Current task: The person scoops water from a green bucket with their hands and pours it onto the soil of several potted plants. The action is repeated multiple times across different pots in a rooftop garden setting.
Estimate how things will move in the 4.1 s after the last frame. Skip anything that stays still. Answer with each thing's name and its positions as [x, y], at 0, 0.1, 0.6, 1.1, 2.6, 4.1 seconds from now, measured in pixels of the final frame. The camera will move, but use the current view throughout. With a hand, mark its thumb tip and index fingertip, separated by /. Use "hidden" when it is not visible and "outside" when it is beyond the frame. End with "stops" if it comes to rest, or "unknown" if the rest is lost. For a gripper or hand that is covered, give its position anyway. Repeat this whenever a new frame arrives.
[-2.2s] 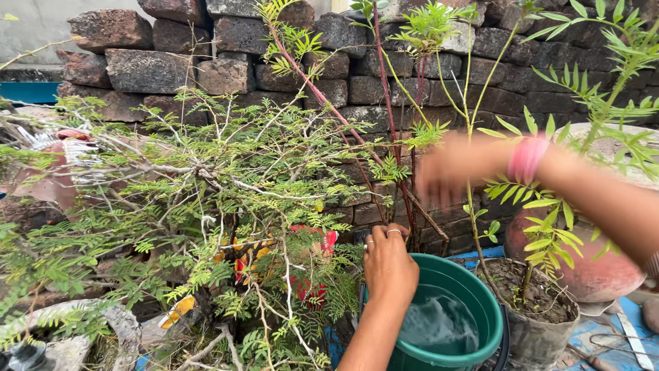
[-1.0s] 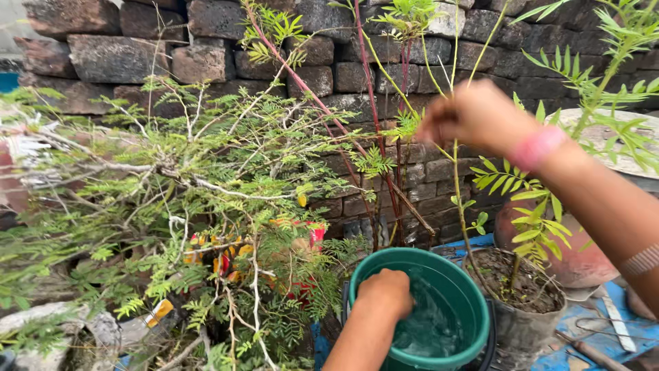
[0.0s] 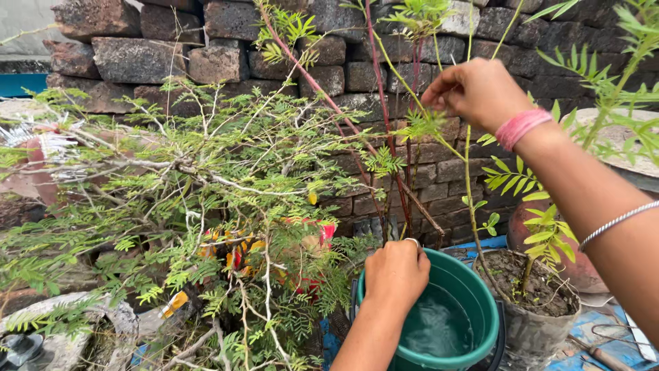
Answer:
left hand: [422, 254]/[416, 256] [421, 254]/[416, 256] [405, 239]/[402, 237] [405, 238]/[402, 239] [411, 245]/[409, 247] [410, 254]/[408, 250]
right hand: [440, 105]/[430, 98] [440, 113]/[429, 110] [408, 246]/[410, 249] [412, 301]/[412, 294] [418, 319]/[424, 310] [552, 97]/[545, 117]

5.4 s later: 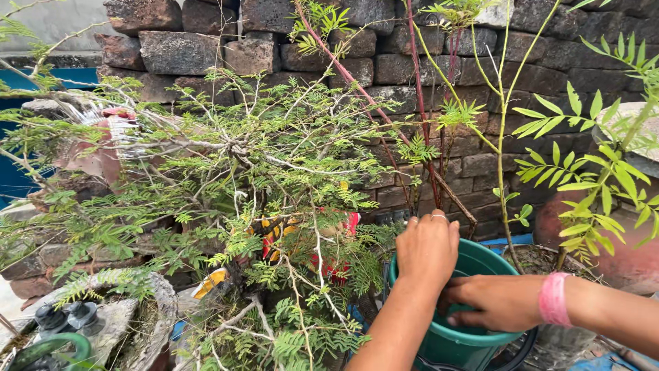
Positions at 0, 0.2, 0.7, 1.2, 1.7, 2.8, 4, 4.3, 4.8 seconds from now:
left hand: [456, 225]/[440, 230] [468, 240]/[451, 251] [458, 294]/[443, 284] [458, 287]/[445, 277] [456, 283]/[445, 274] [465, 255]/[452, 256] stops
right hand: [452, 323]/[441, 315] [452, 320]/[460, 321] [546, 142]/[580, 149] [645, 71]/outside [640, 70]/outside [558, 132]/[561, 145] [551, 143]/[571, 165] [591, 117]/[622, 136] [637, 132]/[647, 151]

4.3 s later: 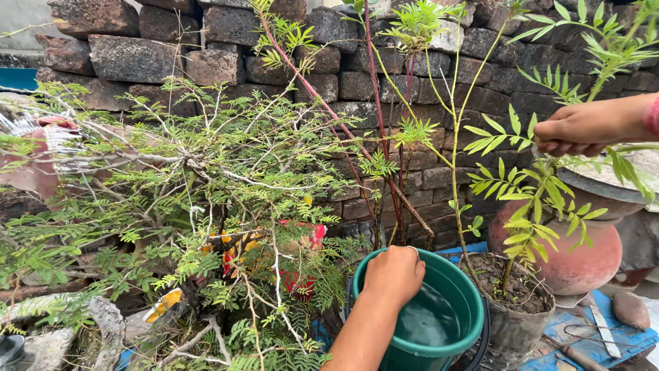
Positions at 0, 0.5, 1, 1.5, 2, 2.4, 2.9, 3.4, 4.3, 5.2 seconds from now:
left hand: [419, 265]/[411, 267] [421, 264]/[411, 267] [418, 266]/[410, 268] [408, 301]/[400, 291] [409, 300]/[400, 292] [400, 297]/[400, 289] [410, 286]/[411, 281] [403, 289]/[411, 286] [414, 266]/[407, 264] [399, 272]/[402, 268]
right hand: [532, 135]/[558, 153] [570, 149]/[579, 166] [548, 160]/[554, 169] [419, 339]/[426, 342] [428, 340]/[411, 334] [428, 339]/[421, 336] [472, 214]/[469, 209] [475, 213]/[466, 206] [497, 223]/[483, 198] [421, 313]/[413, 300]

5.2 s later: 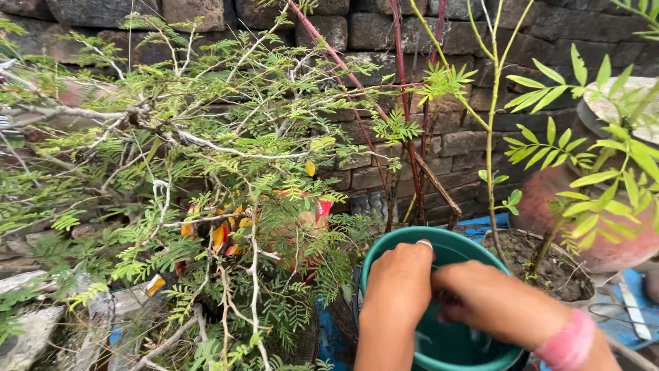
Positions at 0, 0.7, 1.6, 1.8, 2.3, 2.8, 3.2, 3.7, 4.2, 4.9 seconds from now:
left hand: [419, 267]/[423, 261] [415, 285]/[420, 281] [413, 289]/[417, 280] [420, 279]/[426, 271] [431, 271]/[434, 262] [429, 281]/[434, 271] [426, 284]/[429, 276] [412, 295]/[412, 283] [406, 314]/[408, 298] [417, 304]/[418, 290]
right hand: [446, 318]/[435, 301] [522, 152]/[520, 148] [493, 256]/[493, 240] [513, 332]/[507, 310] [513, 355]/[501, 324] outside/[488, 336] outside/[484, 338] [439, 347]/[422, 330] [444, 370]/[415, 360] [509, 193]/[487, 196]

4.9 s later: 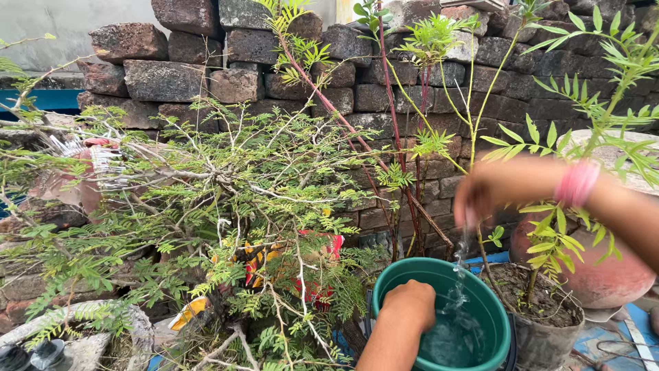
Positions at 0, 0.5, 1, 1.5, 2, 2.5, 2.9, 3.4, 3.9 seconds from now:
left hand: [420, 317]/[420, 307] [417, 312]/[419, 302] [424, 287]/[421, 288] [413, 314]/[414, 308] [414, 322]/[417, 314] [413, 322]/[414, 312] [419, 321]/[417, 307] [423, 313]/[420, 309] [420, 318]/[419, 313]
right hand: [472, 222]/[458, 225] [426, 129]/[415, 123] [452, 362]/[447, 355] [444, 354]/[435, 348] [433, 224]/[419, 225] [398, 166]/[388, 162] [394, 198]/[388, 190] [376, 255]/[390, 257] [386, 269]/[401, 273]

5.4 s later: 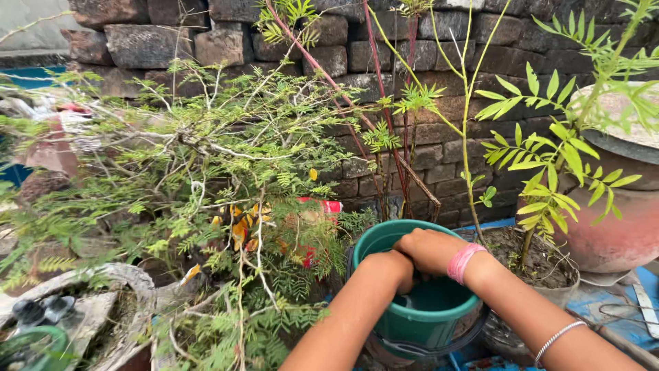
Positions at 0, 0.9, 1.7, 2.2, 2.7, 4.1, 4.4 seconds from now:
left hand: [404, 291]/[406, 280] [411, 244]/[402, 244] [395, 242]/[388, 214] [391, 243]/[391, 224] [400, 280]/[402, 273] [423, 281]/[402, 276] [419, 288]/[401, 279]
right hand: [410, 265]/[405, 266] [402, 214]/[406, 210] [400, 255]/[400, 203] [405, 249]/[403, 205] [421, 268]/[396, 219] [409, 243]/[393, 222] [407, 247]/[398, 218]

